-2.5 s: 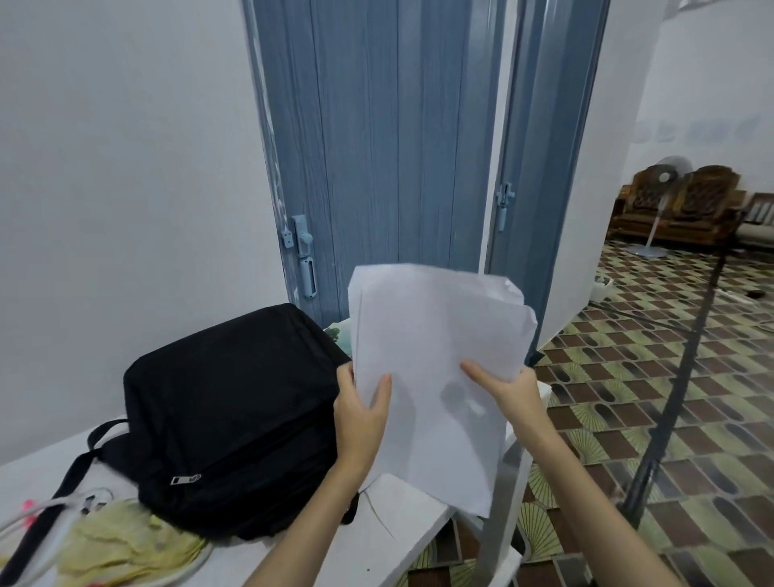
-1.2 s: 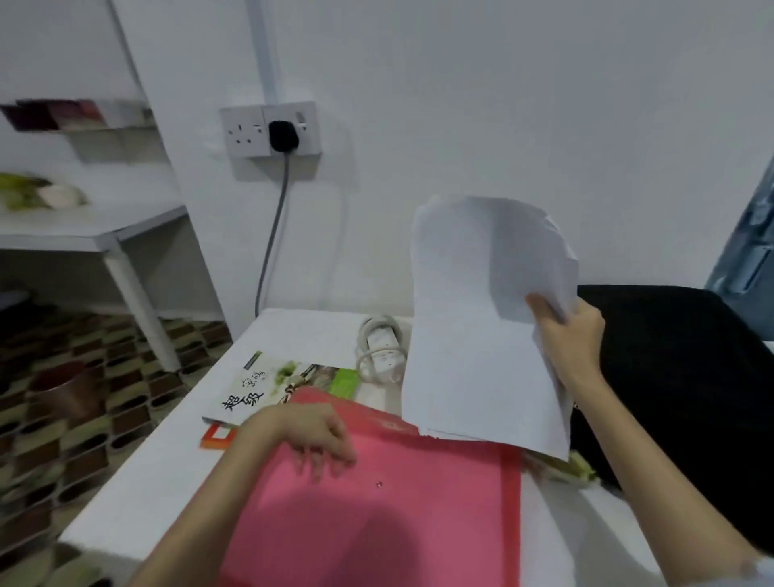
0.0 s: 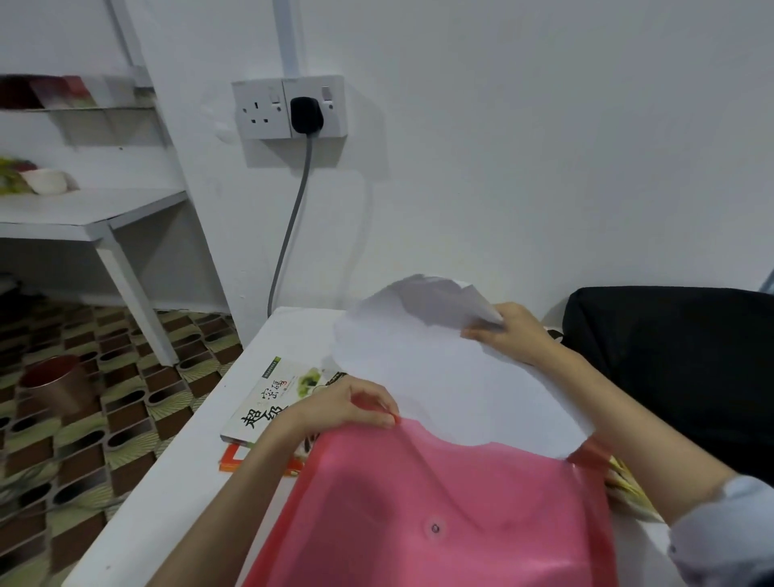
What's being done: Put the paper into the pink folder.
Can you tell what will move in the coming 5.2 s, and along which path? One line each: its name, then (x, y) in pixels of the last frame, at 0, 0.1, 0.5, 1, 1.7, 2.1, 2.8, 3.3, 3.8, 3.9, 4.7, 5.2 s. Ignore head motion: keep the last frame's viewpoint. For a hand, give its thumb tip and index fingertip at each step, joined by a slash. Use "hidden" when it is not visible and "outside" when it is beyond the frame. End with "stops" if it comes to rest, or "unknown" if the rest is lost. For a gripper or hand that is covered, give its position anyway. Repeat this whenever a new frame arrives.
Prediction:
stack of white papers: (447, 375) (462, 381) (473, 395) (477, 391) (473, 396) (459, 406) (452, 401) (455, 413) hidden hidden hidden hidden
pink plastic folder: (435, 514) (432, 512) (436, 498) (466, 512) (495, 560) (477, 578) (457, 569) (460, 563) (425, 509) stops
white hole-punched sheet: hidden hidden hidden hidden hidden hidden hidden hidden outside outside (582, 565) outside
yellow cloth: (629, 487) (629, 487) (629, 487) (629, 487) (629, 487) (629, 487) (629, 487) (629, 487) (596, 454) (600, 452) (595, 444) (596, 452)
left hand: (394, 424)/(401, 421) (392, 420)/(394, 419) (391, 411)/(385, 403) (406, 397)/(395, 391) (412, 404)/(400, 394) (404, 409)/(395, 402) (389, 398)/(385, 397) (392, 403)/(382, 409) (372, 385)/(368, 353) (428, 383)/(422, 360) (556, 442)/(537, 437) (558, 443)/(546, 434)
right hand: (464, 333)/(478, 340) (468, 344)/(496, 346) (458, 372)/(472, 367) (468, 384)/(484, 378) (502, 417)/(503, 410) (506, 445)/(459, 407) (479, 407)/(477, 425) (508, 453)/(520, 440) (601, 399)/(598, 398) (638, 438)/(637, 442) (633, 522)/(670, 565) outside

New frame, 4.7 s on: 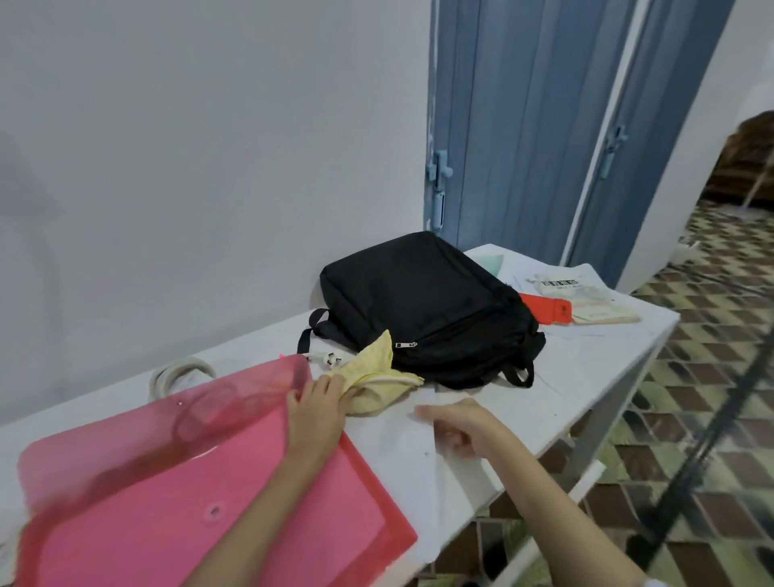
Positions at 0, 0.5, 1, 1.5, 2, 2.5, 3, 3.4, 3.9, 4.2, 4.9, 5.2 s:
pink plastic folder: (218, 496) (218, 496) (218, 496) (218, 496) (209, 552) (269, 547) (297, 517) (304, 513) (317, 512) (312, 520) (298, 530) (300, 532)
white hole-punched sheet: (397, 466) (444, 500) (536, 511) (542, 438) (372, 384) (293, 327) (307, 357) (314, 364) (322, 381) (292, 390) (288, 399) (288, 404)
yellow cloth: (375, 378) (377, 382) (387, 384) (395, 380) (402, 385) (410, 390) stops
left hand: (350, 393)/(338, 399) (352, 393)/(343, 393) (385, 415)/(378, 401) (390, 374)/(387, 389) (225, 467)/(198, 453) (260, 471)/(257, 460) (279, 463)/(285, 447) (286, 448)/(284, 435) (297, 446)/(299, 437) (299, 450)/(291, 444) (168, 463)/(157, 460) (159, 448)/(145, 439)
right hand: (413, 413)/(438, 423) (488, 449)/(524, 451) (567, 476)/(569, 475) (579, 403)/(565, 394) (396, 340)/(391, 339) (318, 288)/(321, 292) (320, 324)/(316, 324) (322, 332)/(318, 332) (316, 375)/(315, 361) (297, 376)/(313, 305) (299, 368)/(298, 367) (295, 370)/(292, 370)

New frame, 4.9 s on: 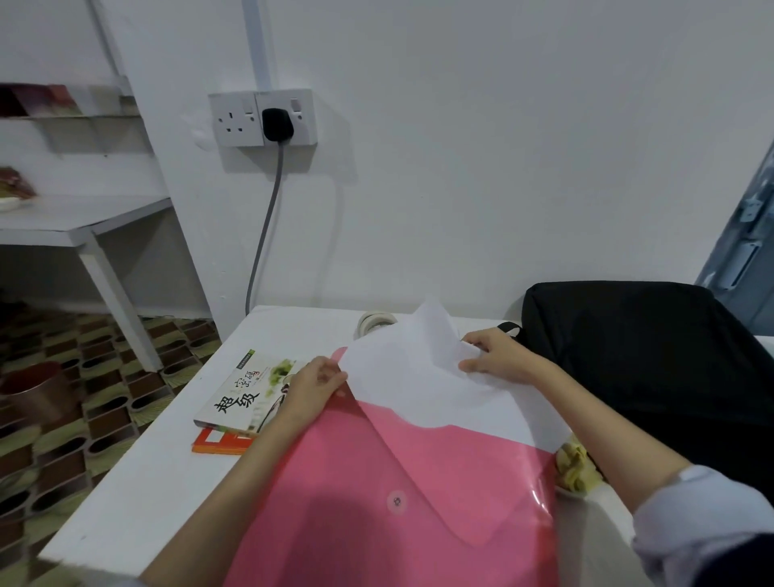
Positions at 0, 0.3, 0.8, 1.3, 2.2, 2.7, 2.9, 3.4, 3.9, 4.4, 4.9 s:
pink plastic folder: (397, 496) (397, 498) (394, 505) (395, 507) (403, 505) (410, 503) (411, 494) (418, 436) (428, 387) stops
white hole-punched sheet: (441, 387) (439, 391) (430, 401) (428, 399) (415, 422) (410, 441) (410, 441) hidden hidden hidden hidden
left hand: (343, 381)/(339, 374) (342, 367)/(339, 356) (354, 389)/(346, 386) (331, 395)/(328, 394) (319, 411)/(306, 404) (366, 383)/(357, 373) (410, 386)/(409, 364) (473, 339)/(447, 362) outside outside outside
right hand: (463, 366)/(463, 365) (459, 366)/(456, 365) (443, 372)/(449, 376) (501, 393)/(494, 377) (508, 423)/(497, 413) (492, 426)/(490, 405) (500, 426)/(505, 388) (646, 431)/(643, 429) outside outside outside

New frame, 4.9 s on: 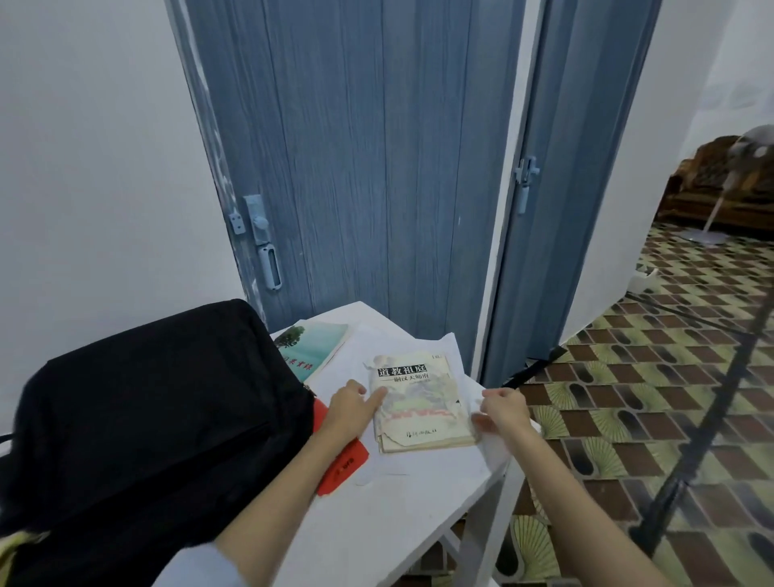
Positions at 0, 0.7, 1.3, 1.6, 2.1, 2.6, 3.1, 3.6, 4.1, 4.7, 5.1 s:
loose white paper sheets: (423, 450) (419, 406) (528, 356) (450, 384) (385, 398) (425, 397) (553, 363) (468, 376) (424, 345) (345, 378) (281, 374)
worn cream paperback book: (420, 402) (338, 363) (353, 371) (293, 350) (256, 359) (271, 367) (378, 408) (371, 437) stops
left hand: (382, 387)/(362, 391) (324, 370)/(325, 362) (338, 375)/(343, 364) (279, 357)/(289, 349) (242, 368)/(252, 356) (257, 372)/(269, 361) (367, 403)/(348, 392) (409, 349)/(398, 339) (355, 331)/(346, 324) (290, 365)/(272, 358) (246, 351)/(237, 318)
right hand: (488, 401)/(484, 399) (432, 391)/(452, 395) (571, 394)/(579, 396) (474, 377)/(490, 379) (407, 381)/(426, 378) (449, 388)/(467, 375) (598, 371)/(608, 363) (507, 369)/(514, 353) (454, 341)/(455, 327) (398, 373)/(413, 363) (371, 345)/(383, 346)

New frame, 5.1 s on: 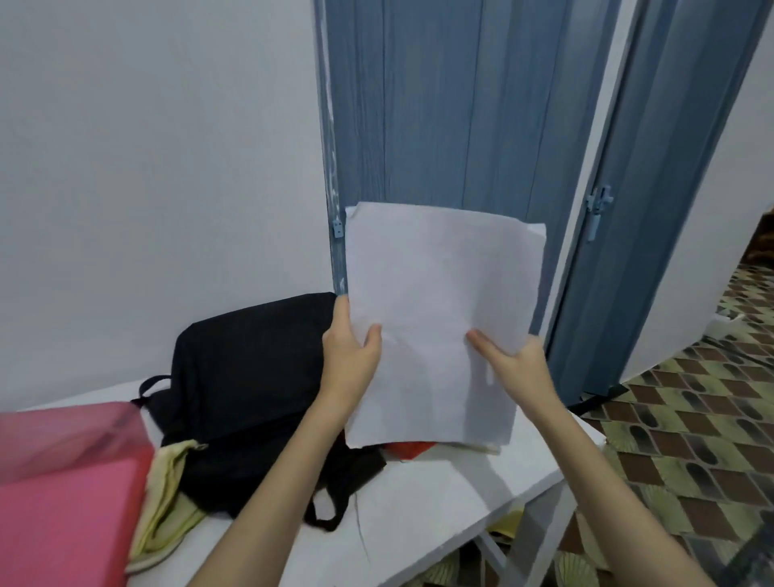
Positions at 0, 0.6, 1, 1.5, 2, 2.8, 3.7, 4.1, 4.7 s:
pink plastic folder: (66, 496) (66, 496) outside (47, 560) (7, 578) outside outside (12, 586) outside
loose white paper sheets: (438, 324) (107, 355) (1, 355) (25, 351) outside outside outside outside outside
left hand: (372, 322)/(368, 296) outside outside outside outside outside outside outside outside
right hand: (471, 329)/(484, 329) (175, 312)/(177, 326) (91, 320)/(82, 332) (102, 326)/(103, 334) (56, 316)/(57, 336) (35, 412)/(56, 406) outside (9, 474)/outside (80, 396)/(73, 396)

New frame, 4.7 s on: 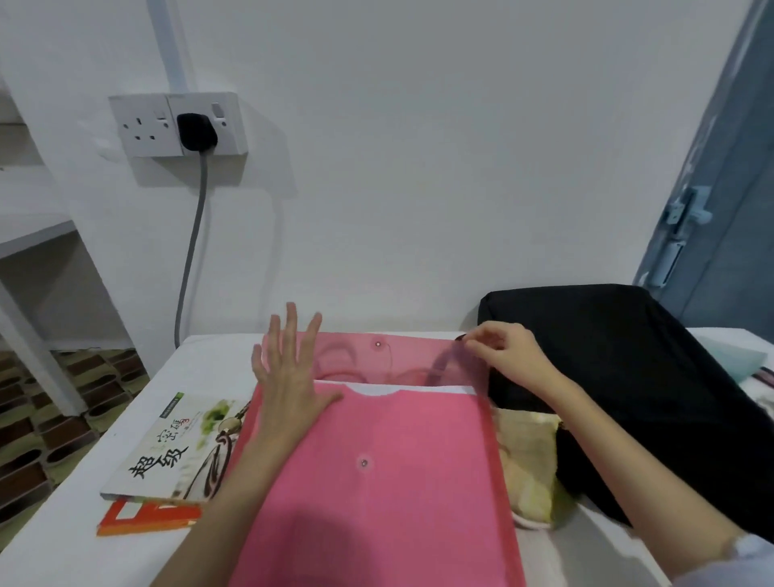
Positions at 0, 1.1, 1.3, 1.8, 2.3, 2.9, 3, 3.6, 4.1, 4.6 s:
pink plastic folder: (369, 472) (360, 479) (363, 477) (366, 477) (375, 476) (373, 499) (373, 500) (369, 508) (363, 518) (363, 516)
black backpack: (623, 393) (672, 363) (652, 387) (624, 395) stops
left hand: (356, 383)/(316, 315) (422, 412)/(423, 394) (426, 413)/(425, 392) (354, 370)/(347, 336) (357, 406)/(347, 385) (360, 415)/(359, 399) (365, 420)/(360, 403) (379, 434)/(367, 425) (374, 488)/(367, 436) (392, 495)/(367, 442)
right hand: (466, 343)/(462, 342) (672, 265)/(668, 264) (618, 304)/(616, 301) (495, 355)/(507, 343) (455, 349)/(453, 349) (398, 417)/(381, 404) (401, 440)/(396, 433) (396, 471)/(387, 472) (388, 514)/(374, 513) (393, 527)/(379, 521)

